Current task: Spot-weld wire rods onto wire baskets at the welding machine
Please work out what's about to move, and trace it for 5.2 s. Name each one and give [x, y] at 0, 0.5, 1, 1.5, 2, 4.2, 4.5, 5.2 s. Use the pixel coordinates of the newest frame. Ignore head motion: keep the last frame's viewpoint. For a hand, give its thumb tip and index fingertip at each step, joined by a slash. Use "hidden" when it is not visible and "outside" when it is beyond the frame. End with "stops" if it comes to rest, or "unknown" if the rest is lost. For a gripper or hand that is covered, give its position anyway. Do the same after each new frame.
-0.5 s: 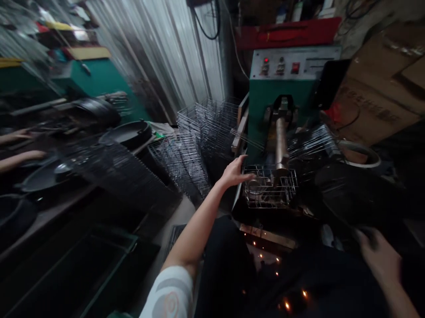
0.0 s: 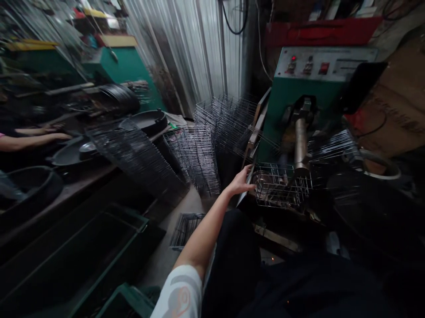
wire basket: [280, 186] [281, 192] [283, 215] [289, 208] [290, 201] [281, 186] [282, 184] [284, 182]
left hand: [257, 187]/[252, 165] [260, 208]/[256, 181] [276, 223]/[280, 185] [280, 216]/[280, 181] [283, 207]/[283, 173] [253, 172]/[254, 167] [259, 171]/[262, 167] [254, 169]/[254, 166]

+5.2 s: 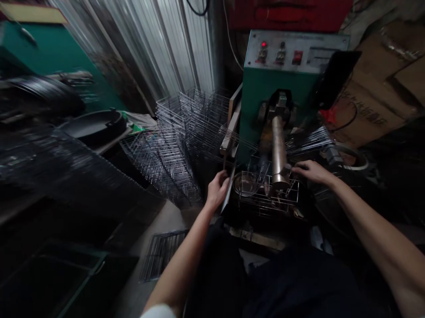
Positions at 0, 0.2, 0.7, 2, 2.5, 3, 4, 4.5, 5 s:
wire basket: [266, 192] [270, 194] [281, 194] hidden hidden hidden [267, 289] [267, 289] [280, 294]
left hand: [231, 180]/[231, 175] [251, 210]/[249, 211] [258, 193]/[259, 203] [161, 252]/[153, 247] [175, 252]/[169, 248] [200, 175]/[196, 167] [220, 137]/[220, 136] [201, 208]/[200, 204] [244, 260]/[248, 253]

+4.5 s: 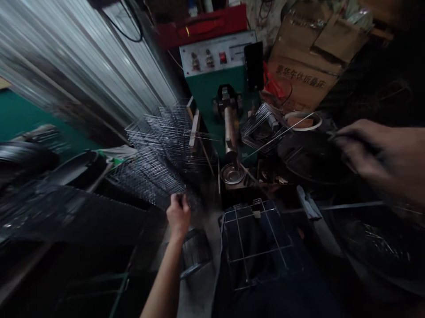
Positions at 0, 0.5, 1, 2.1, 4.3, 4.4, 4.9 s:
wire basket: [258, 243] [264, 235] [263, 236] [260, 224] stops
long thin wire rod: [286, 133] hidden hidden [234, 203] hidden hidden hidden
left hand: [184, 197]/[184, 195] [225, 219]/[232, 216] [233, 229]/[229, 217] [175, 240]/[168, 212] unknown
right hand: [342, 145]/[327, 142] [287, 211]/[281, 203] [287, 219]/[281, 208] [283, 226]/[277, 189] [311, 170]/[316, 170] [312, 171]/[316, 171] [334, 155]/[334, 157]

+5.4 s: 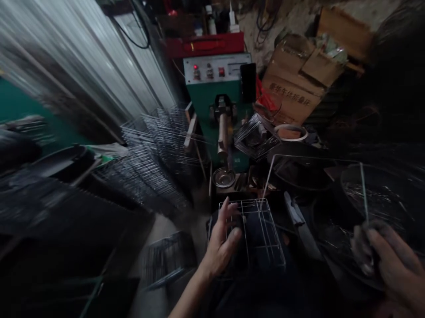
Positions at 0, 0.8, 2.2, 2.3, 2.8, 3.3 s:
wire basket: [251, 233] [249, 237] [250, 235] [250, 234] [256, 253] [263, 204]
left hand: [237, 227]/[228, 199] [218, 232]/[218, 224] [215, 260]/[217, 224] [214, 251]/[216, 220] [252, 237]/[266, 199] [252, 214]/[258, 190]
right hand: [362, 229]/[361, 231] [274, 224]/[270, 215] [273, 235]/[270, 222] [273, 236]/[270, 223] [280, 253]/[276, 232] [372, 203]/[374, 203]

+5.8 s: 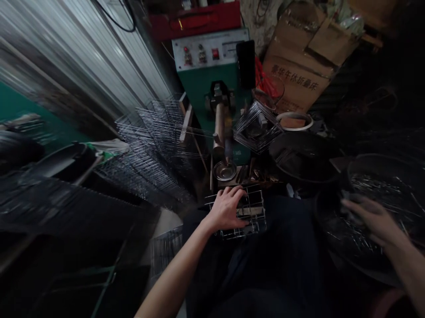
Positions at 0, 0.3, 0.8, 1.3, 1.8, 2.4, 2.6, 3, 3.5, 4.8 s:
wire basket: [239, 212] [224, 199] [216, 194] [211, 190] [213, 186] [216, 184] [218, 180] [217, 177] [215, 173] [242, 180]
bunch of short wire rods: [348, 205] [263, 198] [233, 187] [229, 182] [228, 177] [230, 175] hidden hidden hidden hidden
left hand: [246, 222]/[247, 195] [230, 211]/[229, 188] [222, 203]/[219, 183] [218, 200]/[216, 180] [216, 194]/[215, 175] [218, 189]/[215, 171] [217, 182]/[214, 166] [217, 179]/[214, 162] [216, 175]/[215, 158] [233, 195]/[223, 168]
right hand: [329, 200]/[329, 200] [266, 199]/[259, 197] [237, 194]/[227, 186] [234, 193]/[226, 184] [231, 186]/[223, 179] [230, 179]/[226, 176] [228, 172]/[225, 172] [229, 170]/[230, 172] [229, 168]/[228, 171] [229, 188]/[227, 191]

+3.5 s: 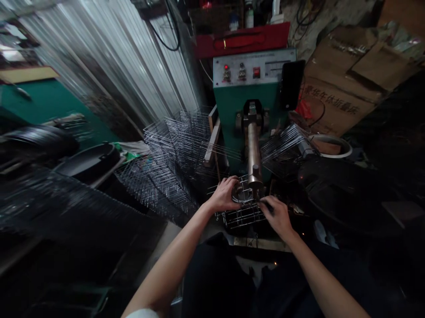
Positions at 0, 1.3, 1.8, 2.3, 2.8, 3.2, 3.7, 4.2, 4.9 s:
wire basket: [242, 203] [278, 223] [278, 220] [278, 217] [277, 215] [272, 205] [267, 202] [261, 198] [265, 201]
left hand: [242, 205]/[242, 184] [262, 238]/[251, 198] [262, 238]/[251, 200] [263, 232]/[251, 197] [263, 227]/[251, 195] [260, 216]/[248, 187] [258, 209]/[246, 181] [254, 204]/[244, 175] [241, 232]/[232, 196]
right hand: [260, 201]/[258, 204] [265, 235]/[260, 237] [274, 240]/[258, 230] [274, 233]/[257, 223] [271, 226]/[255, 220] [263, 211]/[259, 213] [261, 203]/[261, 203] [261, 198]/[259, 199] [314, 219]/[313, 215]

